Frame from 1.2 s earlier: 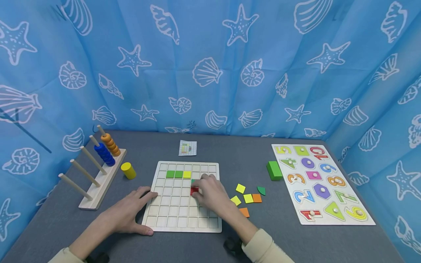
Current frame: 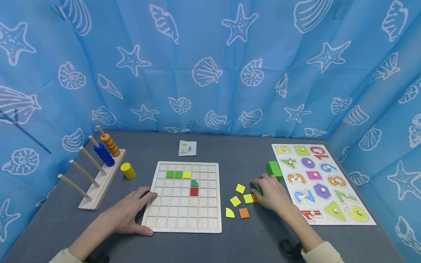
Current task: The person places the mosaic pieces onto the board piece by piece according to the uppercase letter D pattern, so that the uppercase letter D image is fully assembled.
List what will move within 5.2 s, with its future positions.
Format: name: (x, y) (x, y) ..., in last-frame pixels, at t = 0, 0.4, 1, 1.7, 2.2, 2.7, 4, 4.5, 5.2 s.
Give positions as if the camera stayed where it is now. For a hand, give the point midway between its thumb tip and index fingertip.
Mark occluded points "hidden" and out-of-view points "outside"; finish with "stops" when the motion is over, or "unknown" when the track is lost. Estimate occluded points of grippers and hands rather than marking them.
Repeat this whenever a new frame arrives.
green quarter-circle tile: (259, 189) (261, 189) (265, 195) (268, 197) (269, 197) (261, 194) (196, 200) (193, 201) (192, 201)
right hand: (255, 188) (263, 191) (269, 196) (265, 200) (267, 199) (260, 196) (196, 202) stops

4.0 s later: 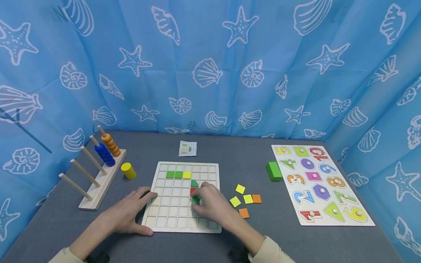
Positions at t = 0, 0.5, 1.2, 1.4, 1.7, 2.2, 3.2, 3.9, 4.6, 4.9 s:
right hand: (196, 202) (193, 203) (194, 202) (194, 202) (194, 202) (201, 199) (233, 217) (230, 222) (227, 220) (227, 221)

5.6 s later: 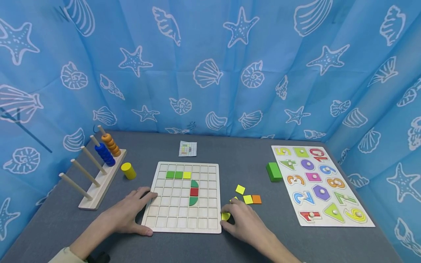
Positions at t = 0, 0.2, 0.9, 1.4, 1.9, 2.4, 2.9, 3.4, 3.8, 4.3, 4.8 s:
yellow quarter-circle tile: (225, 216) (219, 213) (189, 210) (180, 211) stops
right hand: (225, 219) (220, 216) (190, 212) (184, 214) (185, 214) (184, 213) (188, 211) (213, 216) (235, 217) (245, 218) (243, 219)

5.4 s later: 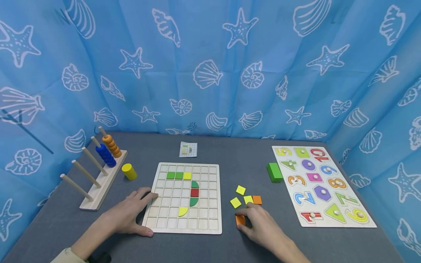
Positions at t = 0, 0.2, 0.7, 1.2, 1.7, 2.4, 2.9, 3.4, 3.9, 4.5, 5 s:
orange square tile: (241, 220) (240, 221) (237, 223) (224, 219) (205, 213) (180, 208) (174, 209) stops
right hand: (240, 224) (240, 224) (237, 225) (225, 222) (207, 215) (183, 208) (176, 210) (174, 213) (174, 212) (179, 208) (206, 199)

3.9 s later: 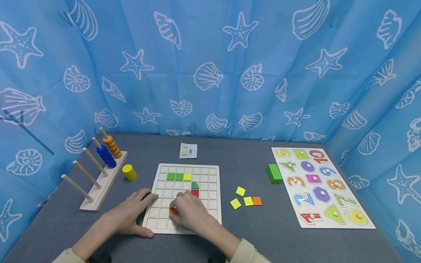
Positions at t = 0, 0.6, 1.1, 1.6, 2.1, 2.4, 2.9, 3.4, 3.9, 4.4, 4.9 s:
orange square tile: (257, 201) (257, 201) (257, 201) (257, 200) (257, 200) (257, 200) (258, 203) (255, 202) (238, 203) (211, 204) (180, 210)
right hand: (175, 213) (179, 209) (206, 200) (240, 199) (255, 202) (255, 204) (256, 205) (254, 204) (238, 205) (211, 206) (180, 211)

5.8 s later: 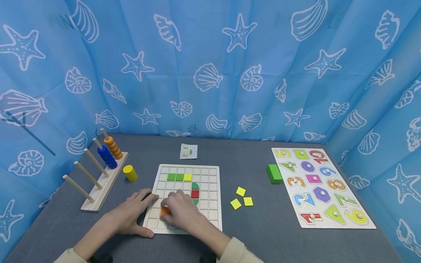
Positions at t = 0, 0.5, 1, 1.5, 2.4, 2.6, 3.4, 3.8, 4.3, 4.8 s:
right hand: (166, 212) (166, 213) (168, 214) (168, 213) (169, 210) (174, 206) (220, 201) (233, 206) (236, 209) (235, 211)

